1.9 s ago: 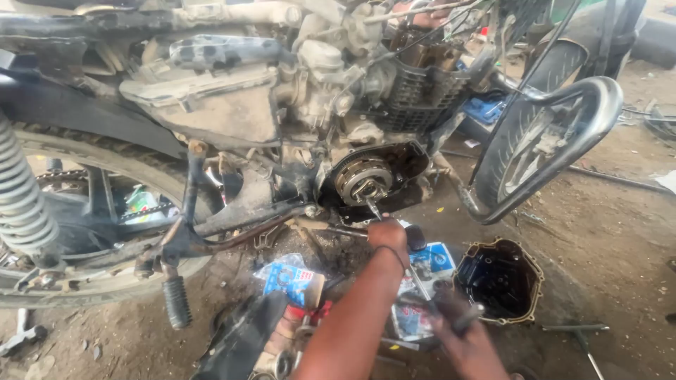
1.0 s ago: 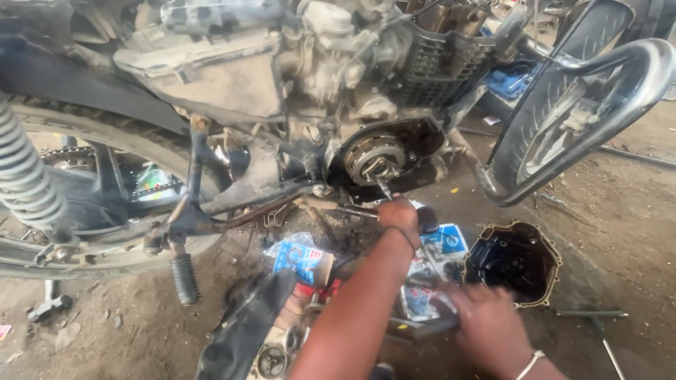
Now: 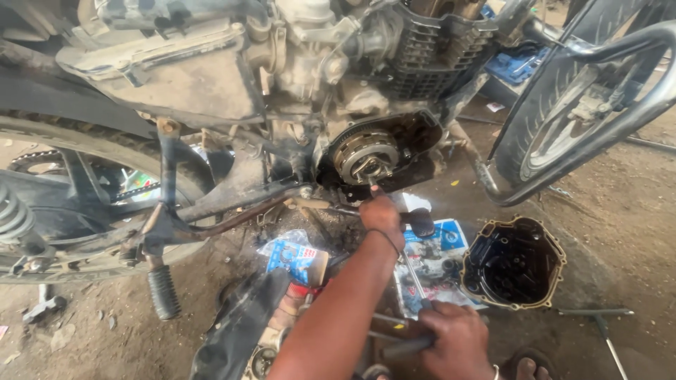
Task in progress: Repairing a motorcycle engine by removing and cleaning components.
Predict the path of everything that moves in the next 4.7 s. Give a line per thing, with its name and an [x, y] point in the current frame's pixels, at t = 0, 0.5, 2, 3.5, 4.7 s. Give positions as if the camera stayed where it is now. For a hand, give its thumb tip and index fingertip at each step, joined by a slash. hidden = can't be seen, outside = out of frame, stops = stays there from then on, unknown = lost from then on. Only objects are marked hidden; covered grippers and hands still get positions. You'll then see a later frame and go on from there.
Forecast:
long T-handle socket wrench: [410, 269] [413, 266] [423, 251] [418, 264] [416, 260]
left hand: [374, 186]/[384, 196] [384, 190]/[388, 195] [368, 167]/[391, 176] [392, 192]/[400, 194] [386, 185]/[403, 192]
right hand: [420, 343]/[415, 328] [413, 329]/[431, 326] [462, 323]/[447, 311] [422, 334]/[434, 322] [427, 306]/[421, 295]

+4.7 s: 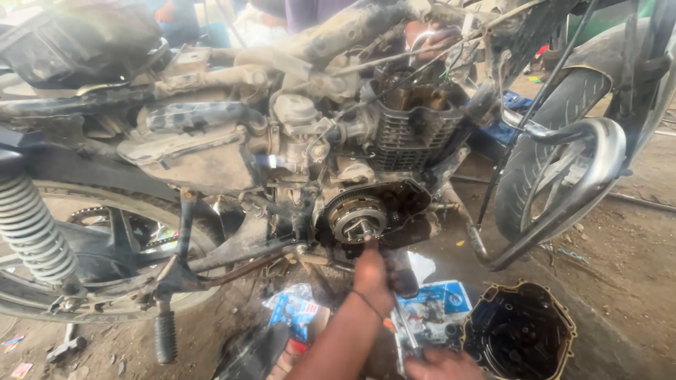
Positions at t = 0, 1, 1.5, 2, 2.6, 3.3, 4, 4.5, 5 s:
long T-handle socket wrench: [402, 322] [393, 314] [390, 318] [390, 316] [390, 313] [398, 321] [417, 318] [419, 319] [410, 319]
left hand: [373, 249]/[387, 255] [343, 212]/[350, 225] [338, 212]/[346, 226] [340, 214]/[348, 230] [370, 249]/[379, 251] [381, 256]/[387, 259] [424, 300]/[433, 307] [416, 283]/[420, 289] [403, 272]/[406, 279]
right hand: [416, 372]/[412, 360] outside outside unknown

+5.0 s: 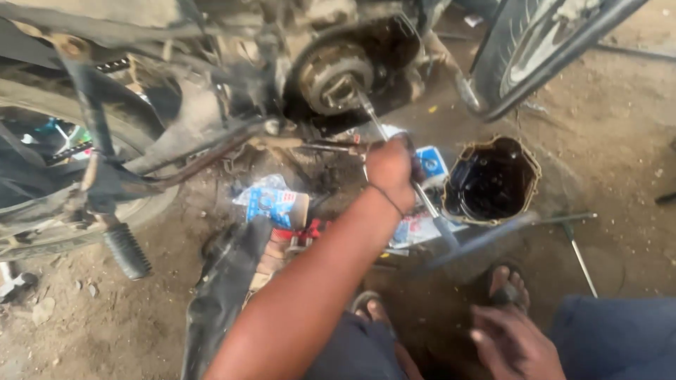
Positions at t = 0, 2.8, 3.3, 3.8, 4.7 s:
left hand: [405, 137]/[409, 144] [384, 112]/[384, 115] [384, 113]/[376, 107] [382, 107]/[372, 96] [380, 99]/[386, 113]
right hand: [478, 334]/[481, 312] [448, 290]/[464, 264] [474, 292]/[496, 268] unknown

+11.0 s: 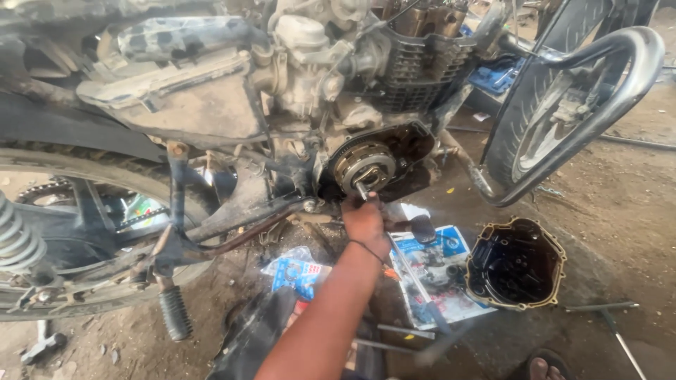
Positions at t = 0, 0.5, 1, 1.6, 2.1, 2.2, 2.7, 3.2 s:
long T-handle socket wrench: [407, 269] [402, 275] [415, 269] [413, 268] [425, 269] [421, 271] [419, 267] [413, 261]
left hand: [376, 194]/[365, 190] [377, 196]/[358, 188] [375, 193]/[361, 190] [371, 189]/[362, 190] [369, 188]/[365, 188] [367, 188]/[366, 189] [380, 193]/[378, 191] [380, 202]/[379, 197]

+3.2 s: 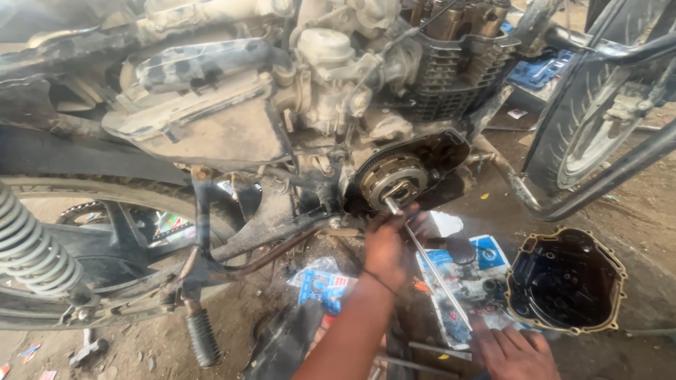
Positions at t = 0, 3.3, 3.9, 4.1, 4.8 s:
left hand: [401, 214]/[400, 207] [484, 283]/[483, 294] [405, 224]/[412, 226] [407, 218]/[416, 224] [405, 222]/[404, 221]

